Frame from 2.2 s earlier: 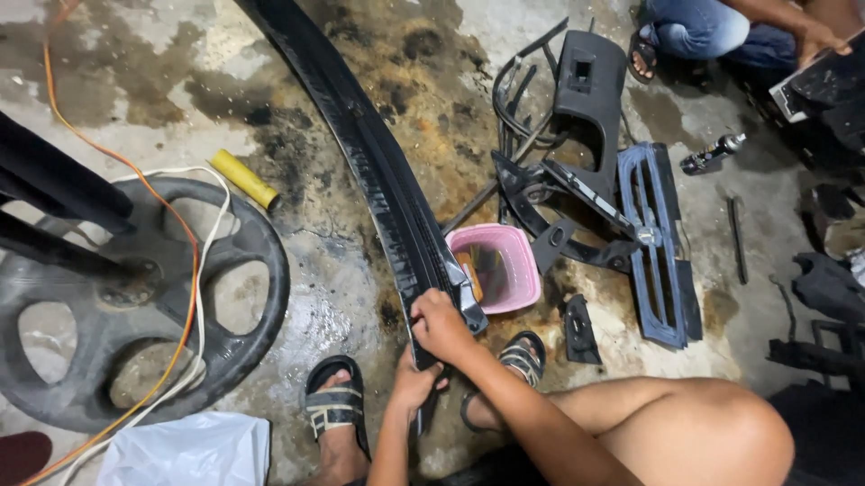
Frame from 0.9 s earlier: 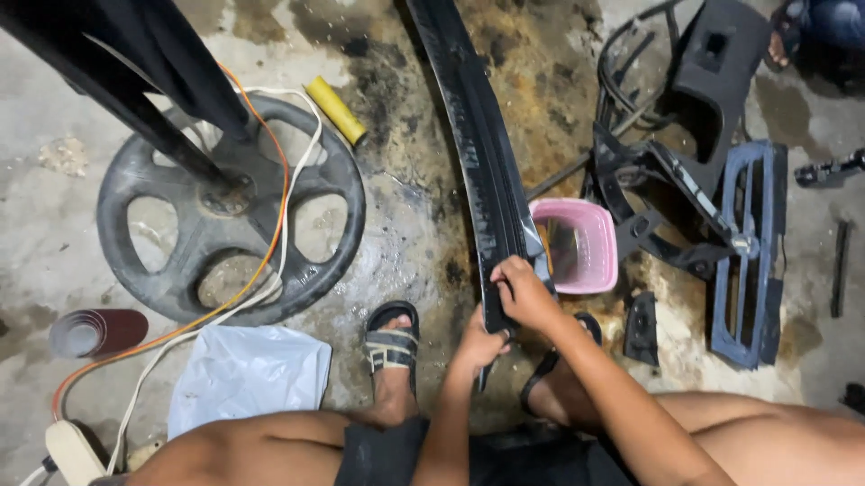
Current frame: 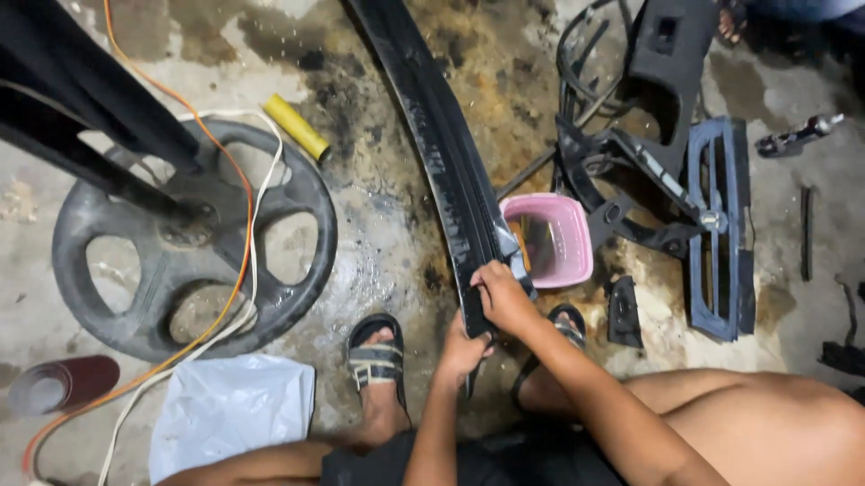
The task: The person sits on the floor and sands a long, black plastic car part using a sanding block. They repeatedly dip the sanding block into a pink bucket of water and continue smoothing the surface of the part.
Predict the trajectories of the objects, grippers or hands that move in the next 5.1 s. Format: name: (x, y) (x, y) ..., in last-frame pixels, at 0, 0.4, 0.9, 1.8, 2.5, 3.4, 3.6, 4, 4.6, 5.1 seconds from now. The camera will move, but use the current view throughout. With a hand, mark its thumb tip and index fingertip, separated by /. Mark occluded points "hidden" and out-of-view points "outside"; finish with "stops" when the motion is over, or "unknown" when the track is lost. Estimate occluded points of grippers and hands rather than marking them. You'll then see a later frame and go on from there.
long black plastic car cowl panel: (442, 144) (452, 151) stops
right hand: (482, 286)/(476, 286) (480, 292)/(473, 293) (484, 292)/(473, 290) (482, 297)/(468, 293) (484, 301)/(464, 295) (479, 305)/(460, 297) (484, 299)/(466, 290) (489, 297)/(470, 291) (482, 297)/(464, 299) (487, 285)/(474, 288)

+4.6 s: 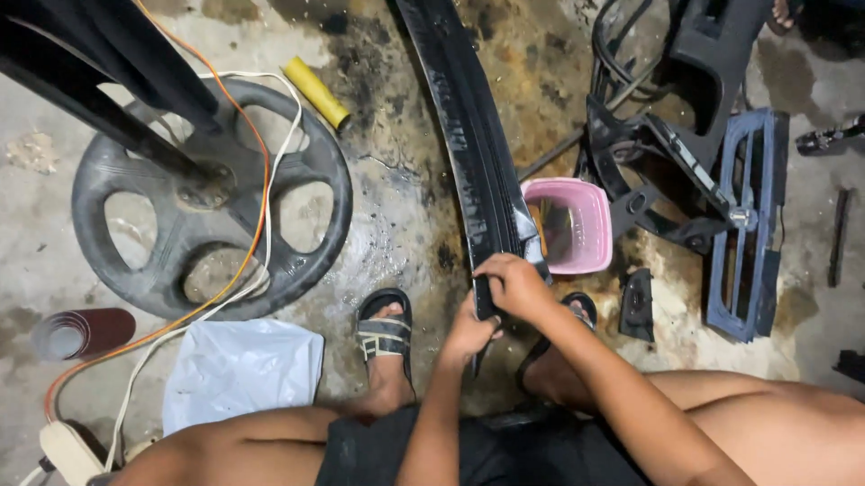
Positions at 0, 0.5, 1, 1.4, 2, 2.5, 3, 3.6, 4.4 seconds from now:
right hand: (494, 276)/(475, 277) (500, 264)/(486, 267) (498, 264)/(485, 262) (492, 283)/(473, 281) (501, 275)/(483, 269) (498, 278)/(481, 274) (495, 280)/(476, 280) (497, 277)/(479, 269) (495, 277)/(477, 272)

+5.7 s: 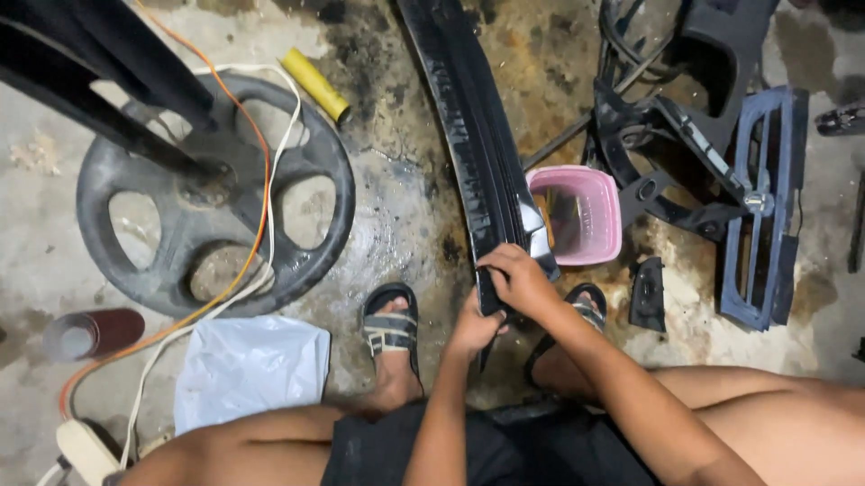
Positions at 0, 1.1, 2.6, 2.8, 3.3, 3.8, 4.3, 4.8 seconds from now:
long black plastic car cowl panel: (476, 121) (475, 123) (475, 140) (480, 137) (478, 133) (502, 134) (498, 137) (506, 131)
small reddish-brown sanding block: hidden (587, 219) (571, 228) (570, 227) hidden hidden hidden hidden
left hand: (504, 309)/(497, 284) (494, 287)/(475, 275) (455, 268)/(467, 271) (464, 261)/(463, 261) (460, 270)/(471, 272) (484, 278)/(504, 283) (489, 276)/(518, 280) (506, 269)/(529, 271)
right hand: (494, 266)/(478, 265) (581, 224)/(583, 215) (565, 233)/(565, 226) (572, 221)/(567, 218) (489, 285)/(472, 280) (527, 297)/(509, 291) (531, 292)/(516, 287) (542, 289)/(528, 282)

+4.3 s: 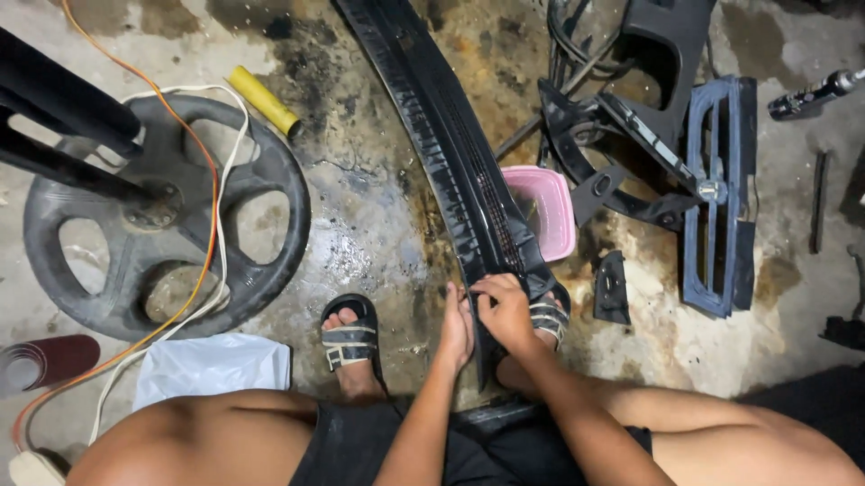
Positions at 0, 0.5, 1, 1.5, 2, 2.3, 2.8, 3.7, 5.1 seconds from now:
small reddish-brown sanding block: hidden hidden hidden hidden hidden hidden (560, 238) (525, 244) hidden
left hand: (448, 278)/(478, 281) (459, 271)/(486, 271) (458, 278)/(486, 275) (462, 279)/(489, 277) (466, 279)/(496, 278) (467, 278)/(495, 282) (487, 289)/(470, 279) (442, 270)/(466, 271) (441, 281)/(477, 281)
right hand: (485, 292)/(470, 288) (496, 288)/(481, 282) (499, 287)/(487, 284) (496, 274)/(483, 277) (492, 285)/(484, 287) (494, 280)/(485, 278) (560, 235)/(569, 229) (516, 248)/(515, 238) (476, 314)/(458, 305)

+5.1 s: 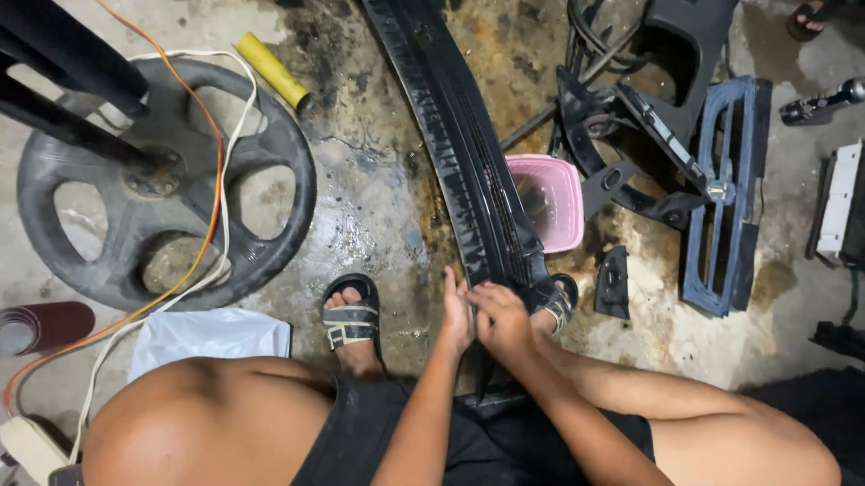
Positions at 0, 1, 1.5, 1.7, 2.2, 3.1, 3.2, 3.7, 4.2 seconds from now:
right hand: (481, 306)/(464, 296) (485, 305)/(472, 300) (487, 294)/(478, 295) (488, 296)/(477, 295) (486, 299)/(473, 298) (501, 297)/(487, 293) (495, 304)/(478, 300) stops

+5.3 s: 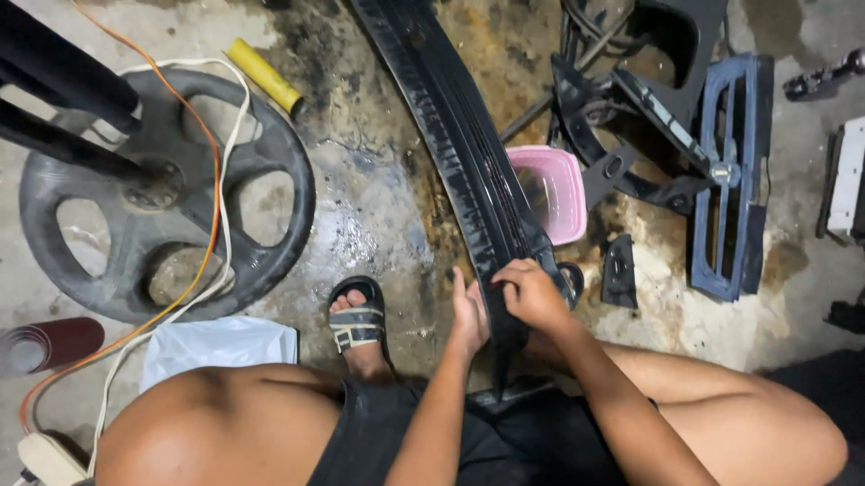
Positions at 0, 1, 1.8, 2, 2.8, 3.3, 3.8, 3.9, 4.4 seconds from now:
long black plastic car cowl panel: (458, 127) (471, 137) (473, 139) (471, 142) (473, 143) (469, 143) (465, 139) stops
small reddish-brown sanding block: hidden (544, 279) (524, 289) (523, 289) (518, 293) (520, 291) (483, 297) hidden hidden
left hand: (458, 270)/(499, 269) (501, 280)/(498, 269) (504, 276)/(483, 293) (499, 279)/(484, 293) (498, 285)/(490, 293) (494, 311)/(492, 293) (495, 321)/(492, 290) (495, 328)/(498, 289) (494, 329)/(494, 291)
right hand: (508, 284)/(494, 285) (541, 285)/(538, 266) (520, 293)/(515, 277) (519, 290)/(515, 275) (516, 296)/(512, 280) (516, 294)/(512, 278) (494, 310)/(479, 305) (509, 297)/(494, 291) (509, 296)/(495, 290)

